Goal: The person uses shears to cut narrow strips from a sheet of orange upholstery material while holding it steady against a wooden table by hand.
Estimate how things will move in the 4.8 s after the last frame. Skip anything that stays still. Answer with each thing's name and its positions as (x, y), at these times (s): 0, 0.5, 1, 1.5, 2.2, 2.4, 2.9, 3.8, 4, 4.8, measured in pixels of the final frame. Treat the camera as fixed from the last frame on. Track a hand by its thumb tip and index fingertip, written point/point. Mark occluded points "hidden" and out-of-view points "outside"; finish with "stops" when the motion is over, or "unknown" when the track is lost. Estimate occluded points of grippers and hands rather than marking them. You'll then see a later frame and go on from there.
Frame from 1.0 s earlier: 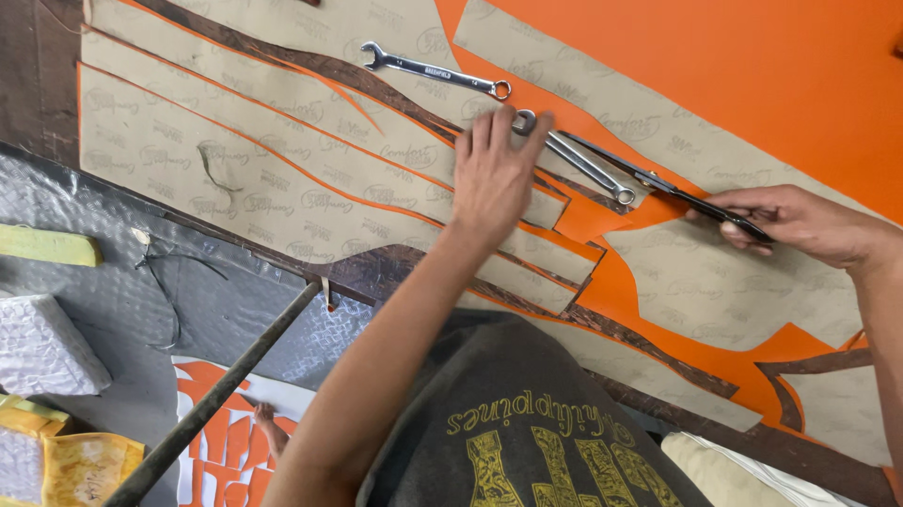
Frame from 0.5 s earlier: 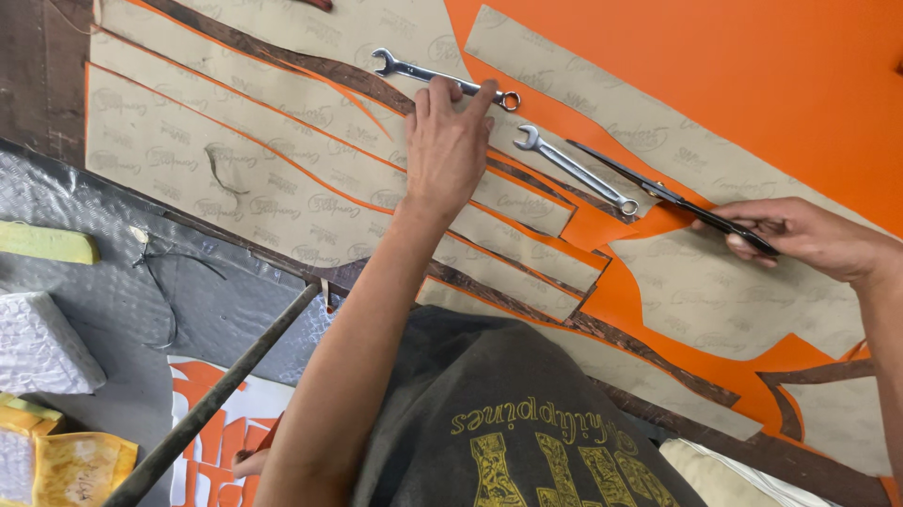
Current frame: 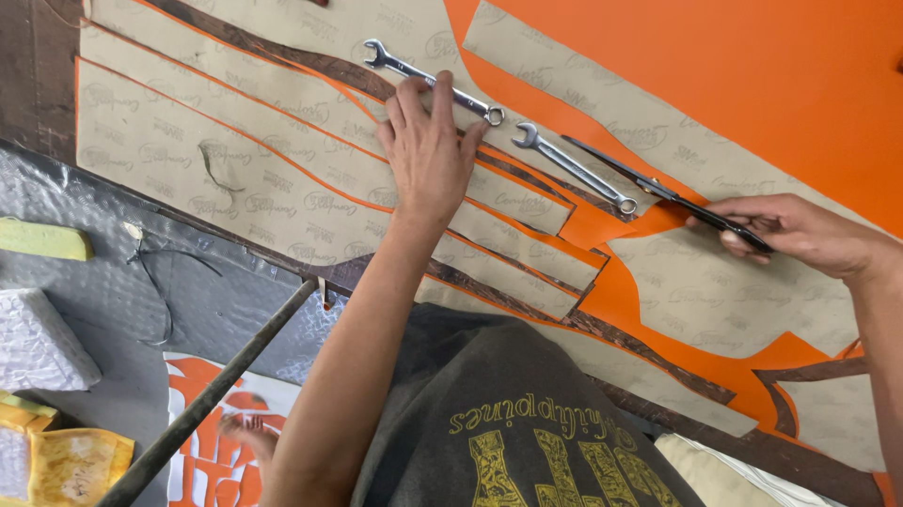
black-handled shears: (669, 194) (664, 192) (640, 184) (628, 177) (590, 190) (582, 197) (556, 203) (527, 182) (526, 169) (534, 150)
longer silver wrench: (433, 83) (438, 89) (438, 89) (438, 89) (444, 106) (445, 110) (450, 113) (447, 121) (450, 123) (456, 125)
left hand: (483, 123)/(448, 69) (496, 130)/(419, 84) (496, 136)/(426, 93) (501, 140)/(433, 93) (503, 158)/(433, 71) (504, 164)/(439, 78) (508, 174)/(446, 76) (505, 182)/(448, 76) (506, 183)/(452, 80) (514, 185)/(456, 83)
right hand: (734, 233)/(707, 209) (737, 240)/(701, 217) (709, 228)/(674, 207) (707, 227)/(663, 213) (629, 253)/(616, 234) (621, 261)/(607, 240) (575, 271)/(562, 256) (538, 250)/(525, 236) (540, 238)/(524, 227) (554, 218)/(539, 205)

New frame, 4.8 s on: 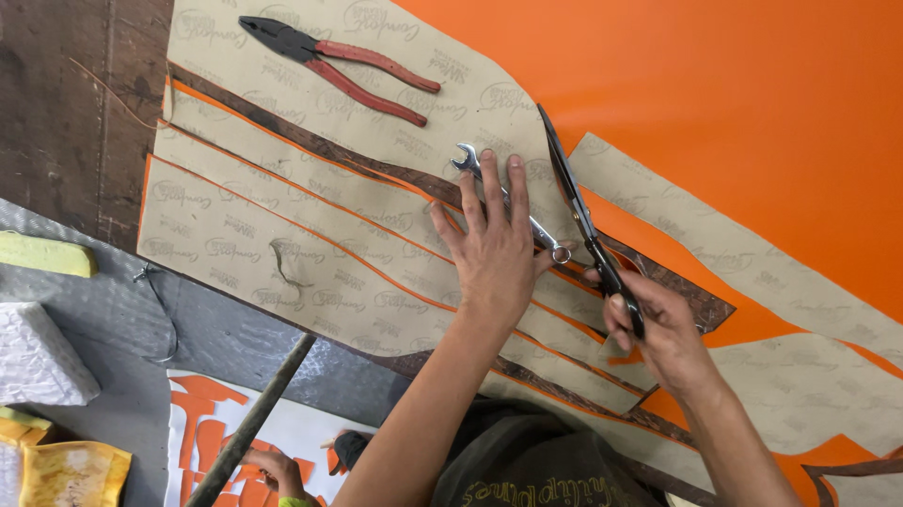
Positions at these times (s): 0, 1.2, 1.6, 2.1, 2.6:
black-handled shears: (587, 225) (614, 192) (614, 172) (609, 160) (591, 143)
longer silver wrench: (512, 206) (512, 205) (512, 203) (507, 193) (479, 152)
left hand: (564, 258)/(513, 163) (573, 244)/(514, 161) (570, 246)/(516, 163) (522, 232)/(511, 165) (444, 139)/(417, 71)
right hand: (608, 300)/(589, 279) (653, 250)/(629, 232) (685, 237)/(637, 206) (691, 205)/(640, 183) (665, 188)/(623, 167)

